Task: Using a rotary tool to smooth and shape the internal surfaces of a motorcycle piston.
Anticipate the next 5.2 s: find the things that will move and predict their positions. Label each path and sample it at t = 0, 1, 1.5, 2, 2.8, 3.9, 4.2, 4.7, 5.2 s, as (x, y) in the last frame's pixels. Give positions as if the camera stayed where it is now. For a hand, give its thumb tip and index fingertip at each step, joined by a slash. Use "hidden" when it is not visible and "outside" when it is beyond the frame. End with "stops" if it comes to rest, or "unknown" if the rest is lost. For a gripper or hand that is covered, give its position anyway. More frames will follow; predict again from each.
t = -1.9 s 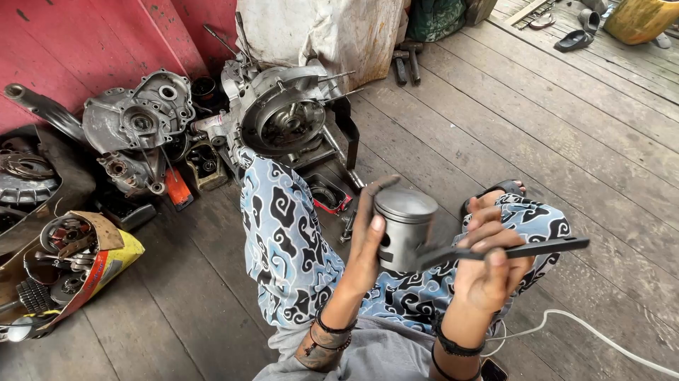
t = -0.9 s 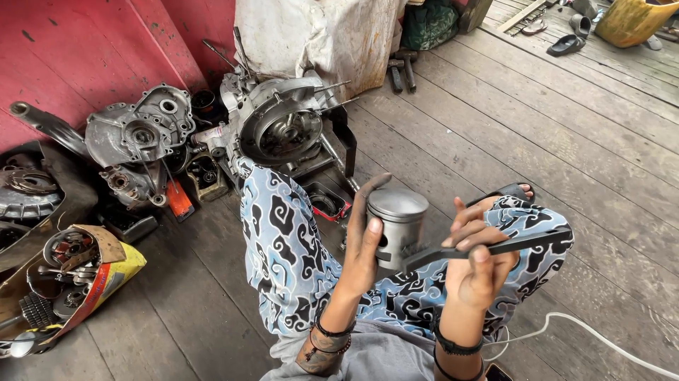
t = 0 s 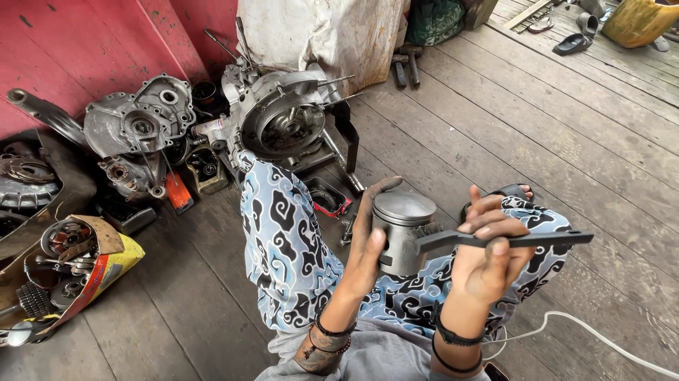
silver metal piston: (401, 233) (399, 244) (390, 236) (395, 241) (404, 247) (404, 249) (402, 242) (403, 251) (407, 249)
black-handled wire brush: (503, 241) (489, 256) (483, 245) (494, 241) (506, 252) (505, 263) (496, 265) (513, 264) (523, 255)
left hand: (383, 235)/(398, 182) (374, 227)/(412, 188) (373, 229)/(384, 190) (362, 215)/(386, 209) (380, 214)/(396, 214) (377, 220)/(404, 218) (381, 209)/(400, 217) (383, 215)/(400, 218) (386, 217)/(400, 217)
right hand: (501, 244)/(477, 238) (491, 261)/(469, 264) (493, 248)/(470, 247) (505, 243)/(481, 242) (502, 256)/(476, 257) (486, 273)/(470, 270) (483, 274)/(457, 274) (500, 270)/(475, 268) (521, 259)/(494, 257)

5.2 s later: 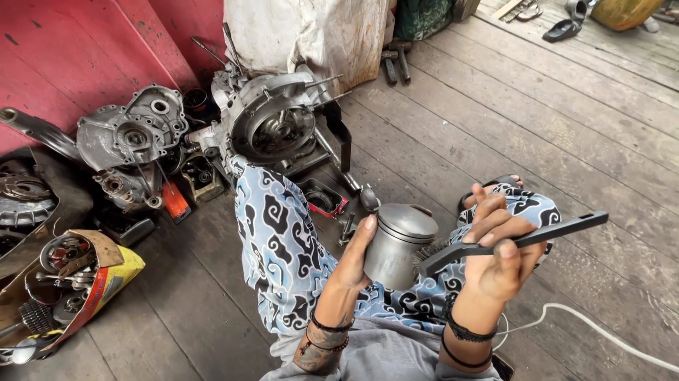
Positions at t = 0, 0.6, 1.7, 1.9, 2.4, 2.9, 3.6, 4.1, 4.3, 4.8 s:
silver metal piston: (400, 246) (395, 243) (395, 240) (397, 243) (390, 231) (390, 234) (389, 235) (393, 237) (395, 240) (399, 234)
black-handled wire brush: (511, 243) (506, 234) (485, 252) (503, 237) (485, 251) (485, 249) (489, 245) (485, 249) (503, 231) (480, 254)
left hand: (377, 214)/(392, 214) (367, 228)/(390, 202) (364, 233)/(385, 200) (365, 234)/(384, 203) (351, 225)/(379, 198) (350, 226)/(378, 208) (353, 223)/(381, 205) (355, 223)/(381, 208) (358, 226)/(385, 211) (364, 220)/(387, 203)
right hand: (509, 248)/(484, 248) (516, 234)/(490, 235) (491, 255)/(469, 258) (511, 236)/(489, 237) (491, 250)/(469, 252) (492, 248)/(469, 251) (492, 247)/(468, 246) (485, 256)/(464, 253) (514, 233)/(487, 232) (476, 257)/(457, 255)

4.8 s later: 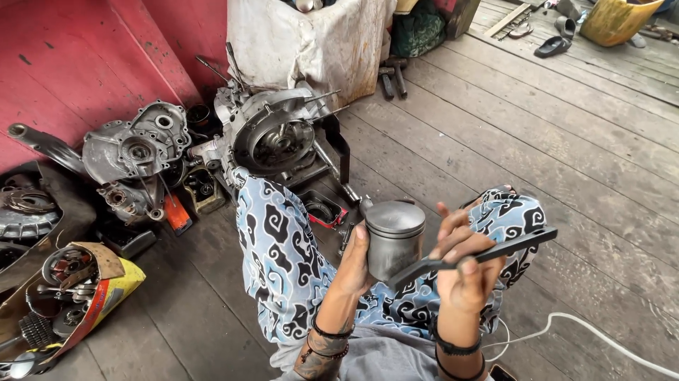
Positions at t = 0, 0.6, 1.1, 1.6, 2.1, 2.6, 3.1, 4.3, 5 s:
silver metal piston: (395, 242) (395, 243) (393, 247) (387, 238) (389, 242) (384, 228) (376, 230) stops
black-handled wire brush: (471, 259) (460, 266) (490, 240) (457, 266) (477, 240) (467, 253) (464, 261) (469, 266) (496, 242)
left hand: (361, 229)/(383, 212) (365, 223)/(386, 208) (360, 228)/(382, 217) (354, 223)/(377, 209) (356, 226)/(378, 211) (380, 236)/(368, 200) (371, 240)/(374, 189) (351, 238)/(373, 190) (366, 231)/(361, 200)
right hand: (467, 262)/(449, 261) (456, 273)/(436, 270) (499, 241)/(477, 241) (452, 270)/(435, 270) (488, 239)/(466, 239) (462, 254)/(444, 254) (455, 266)/(435, 265) (452, 270)/(435, 269) (485, 243)/(466, 241)

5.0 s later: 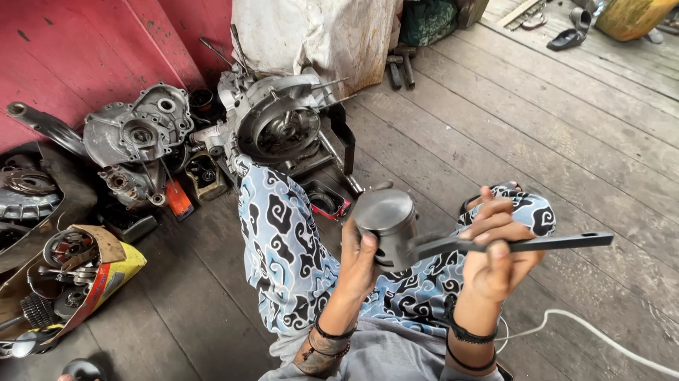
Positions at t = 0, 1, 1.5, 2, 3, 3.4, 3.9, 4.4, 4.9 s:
silver metal piston: (387, 230) (390, 229) (393, 236) (393, 234) (393, 237) (394, 237) (396, 244) (388, 245) (392, 248)
black-handled wire brush: (509, 246) (484, 265) (507, 249) (506, 254) (500, 252) (487, 267) (502, 247) (487, 247) (502, 247)
left hand: (373, 230)/(368, 196) (375, 244)/(384, 185) (375, 252)/(388, 189) (373, 248)/(387, 189) (373, 244)/(390, 188) (377, 247)/(391, 189) (374, 269)/(401, 189) (366, 248)/(403, 190) (339, 233)/(407, 194)
right hand: (498, 247)/(476, 243) (465, 270)/(447, 266) (503, 252)/(477, 247) (493, 257)/(471, 252) (492, 252)/(477, 251) (476, 269)/(461, 267) (505, 251)/(480, 246) (484, 253)/(459, 249) (498, 252)/(472, 249)

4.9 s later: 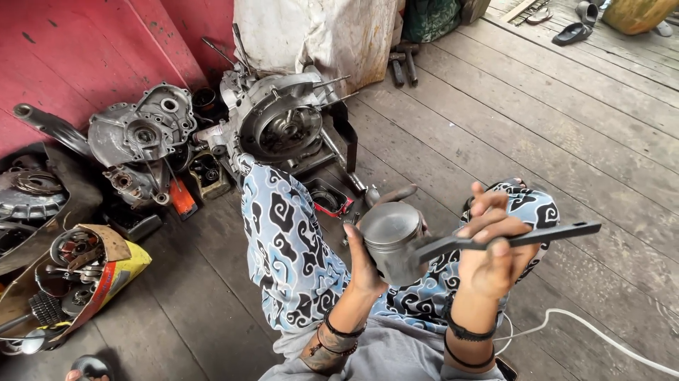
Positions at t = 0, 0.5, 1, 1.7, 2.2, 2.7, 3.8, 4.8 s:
silver metal piston: (394, 242) (399, 234) (399, 240) (398, 237) (399, 236) (398, 239) (392, 261) (393, 268)
black-handled wire brush: (505, 241) (487, 268) (520, 251) (512, 253) (496, 266) (519, 253) (496, 240) (480, 278)
left hand: (340, 228)/(410, 188) (352, 227)/(401, 182) (348, 235)/(398, 186) (344, 240)/(393, 182) (346, 242)/(389, 180) (346, 244)/(392, 181) (358, 211)/(404, 213) (361, 204)/(435, 204)
right hand: (500, 246)/(475, 243) (470, 269)/(455, 263) (512, 251)/(493, 245) (510, 252)/(488, 247) (483, 268)/(461, 261) (517, 251)/(493, 248) (506, 239)/(482, 239) (478, 285)/(459, 275)

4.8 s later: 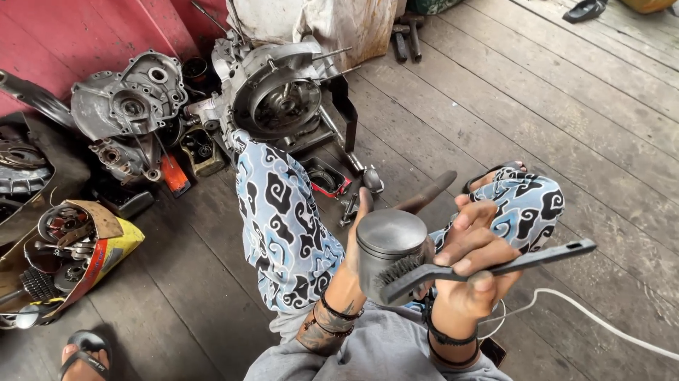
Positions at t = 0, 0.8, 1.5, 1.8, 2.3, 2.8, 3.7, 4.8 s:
silver metal piston: (392, 254) (384, 260) (374, 267) (392, 260) (404, 248) (414, 248) (401, 234) (402, 226)
black-handled wire brush: (486, 271) (496, 274) (472, 266) (488, 275) (534, 261) (517, 279) (538, 226) (496, 228)
left hand: (361, 188)/(438, 190) (346, 189)/(440, 180) (353, 194)/(450, 196) (348, 199)/(427, 170) (349, 223)/(381, 160) (361, 225)/(390, 161) (355, 211)/(401, 175) (379, 190)/(414, 172)
right hand: (484, 278)/(463, 266) (496, 280)/(475, 269) (479, 267)/(461, 265) (492, 281)/(473, 277) (537, 259)/(518, 255) (513, 280)/(492, 272) (531, 218)/(529, 216) (493, 226)/(481, 223)

